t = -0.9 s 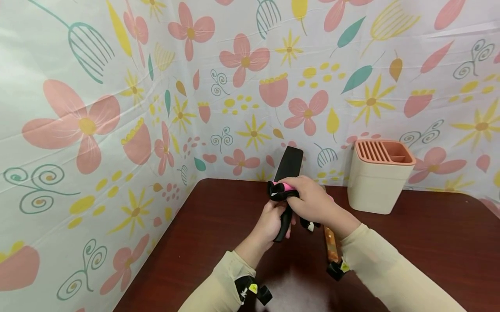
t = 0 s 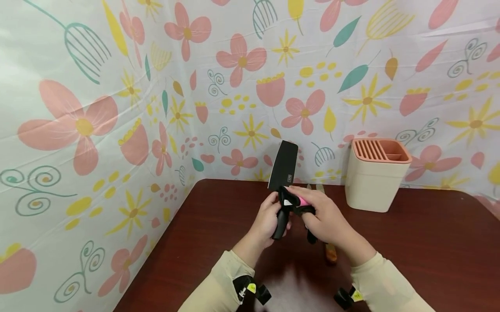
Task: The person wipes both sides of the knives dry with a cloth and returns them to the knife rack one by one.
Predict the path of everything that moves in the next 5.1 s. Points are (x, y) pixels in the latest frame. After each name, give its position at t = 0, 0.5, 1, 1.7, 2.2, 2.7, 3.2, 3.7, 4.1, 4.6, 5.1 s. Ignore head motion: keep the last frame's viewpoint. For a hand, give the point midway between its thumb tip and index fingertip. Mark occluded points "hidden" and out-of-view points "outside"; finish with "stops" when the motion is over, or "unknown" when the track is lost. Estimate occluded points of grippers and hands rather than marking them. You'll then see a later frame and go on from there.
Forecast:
black cleaver knife: (282, 180) (282, 179) (281, 183) (278, 186) (275, 187) (283, 188) (284, 183) (283, 186) (281, 189) (277, 190) (275, 190)
pink cloth with black trim: (301, 203) (298, 210) (296, 218) (291, 231) (293, 238) (315, 203) (300, 210) (294, 218) (291, 226) (288, 238) (303, 225)
right hand: (304, 197) (303, 206) (300, 214) (295, 228) (294, 236) (317, 199) (302, 203) (298, 214) (292, 223) (290, 238) (299, 225)

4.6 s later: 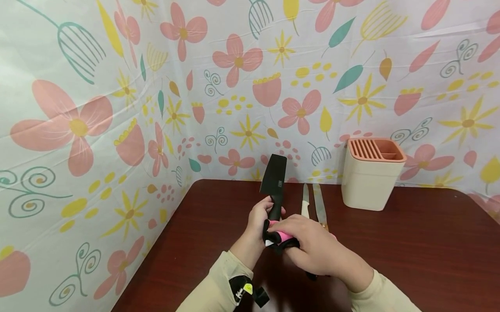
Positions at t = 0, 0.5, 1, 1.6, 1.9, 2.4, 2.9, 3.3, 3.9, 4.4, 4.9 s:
black cleaver knife: (274, 190) (272, 189) (281, 187) (281, 190) (279, 191) (275, 191) (272, 190) (269, 187) (269, 184) (269, 185) (274, 178)
pink cloth with black trim: (285, 237) (301, 225) (300, 214) (293, 222) (291, 225) (289, 231) (290, 234) (288, 235) (290, 239) (295, 236) (301, 233)
left hand: (285, 202) (284, 200) (290, 202) (293, 204) (291, 204) (286, 203) (283, 204) (281, 201) (283, 201) (280, 201) (275, 194)
right hand: (287, 238) (296, 224) (300, 207) (296, 218) (294, 221) (287, 227) (286, 234) (283, 236) (286, 238) (289, 235) (293, 230)

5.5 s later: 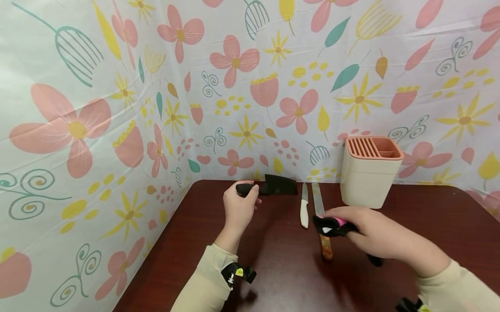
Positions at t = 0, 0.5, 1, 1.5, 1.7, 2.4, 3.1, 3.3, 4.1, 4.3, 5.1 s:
black cleaver knife: (270, 185) (263, 186) (268, 167) (284, 146) (291, 134) (332, 101) (352, 108) (351, 113) (354, 121) (354, 123) (351, 124)
pink cloth with black trim: (341, 225) (395, 235) (415, 242) (446, 246) stops
left hand: (265, 184) (258, 173) (267, 148) (286, 115) (296, 101) (342, 67) (368, 70) (366, 77) (370, 117) (370, 122) (366, 123)
right hand: (343, 222) (404, 231) (400, 246) (404, 200) (400, 168) (371, 163) stops

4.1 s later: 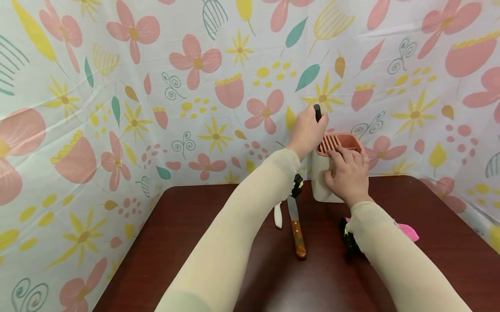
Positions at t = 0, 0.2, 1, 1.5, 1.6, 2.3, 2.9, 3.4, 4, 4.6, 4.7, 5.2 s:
black cleaver knife: (319, 120) (319, 122) (316, 122) (316, 121) (317, 121) (318, 121) (316, 127) (319, 127) (319, 130) stops
pink cloth with black trim: (405, 233) (405, 233) (405, 233) (405, 233) (405, 233) (405, 233) (405, 233) (405, 233) (405, 233) (405, 233) (364, 234) (364, 234)
left hand: (332, 115) (332, 120) (329, 122) (330, 120) (330, 120) (331, 121) (327, 125) (331, 130) (322, 132) (285, 187) (284, 198) (286, 208)
right hand: (338, 160) (338, 160) (337, 159) (338, 159) (338, 159) (338, 158) (337, 159) (337, 159) (340, 157) (353, 214) (362, 228) (370, 237)

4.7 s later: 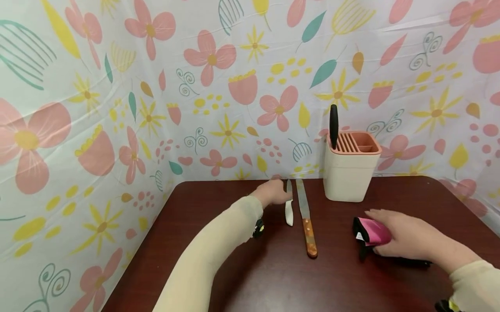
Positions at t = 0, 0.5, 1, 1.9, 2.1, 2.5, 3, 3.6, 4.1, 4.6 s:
pink cloth with black trim: (378, 236) (378, 236) (378, 233) (384, 216) (364, 205) (320, 182) (306, 181) (302, 193) (302, 199) (306, 201)
small white-handled knife: (289, 204) (287, 203) (285, 205) (273, 199) (269, 202) hidden (267, 207) hidden hidden hidden
left hand: (295, 196) (297, 207) (296, 206) (291, 200) (292, 199) (299, 201) (306, 211) stops
right hand: (376, 230) (385, 239) (383, 235) (388, 205) (370, 193) (327, 172) (311, 179) (308, 190) (306, 199) (304, 203)

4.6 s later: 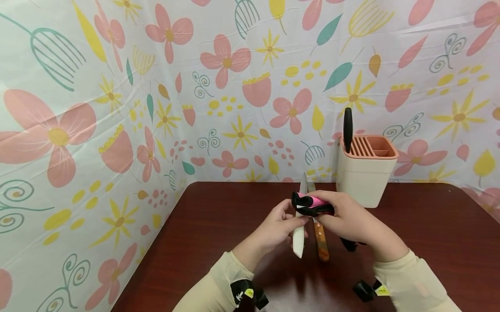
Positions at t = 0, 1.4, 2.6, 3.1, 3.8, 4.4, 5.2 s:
pink cloth with black trim: (318, 205) (322, 191) (317, 205) (321, 207) (339, 195) (325, 191) (319, 198)
small white-handled knife: (299, 216) (311, 220) (302, 218) (302, 219) (307, 217) (312, 221) (306, 217)
left hand: (315, 213) (323, 223) (316, 216) (316, 216) (319, 219) (324, 226) (317, 219)
right hand: (316, 207) (327, 189) (318, 204) (318, 209) (340, 186) (328, 188) (322, 196)

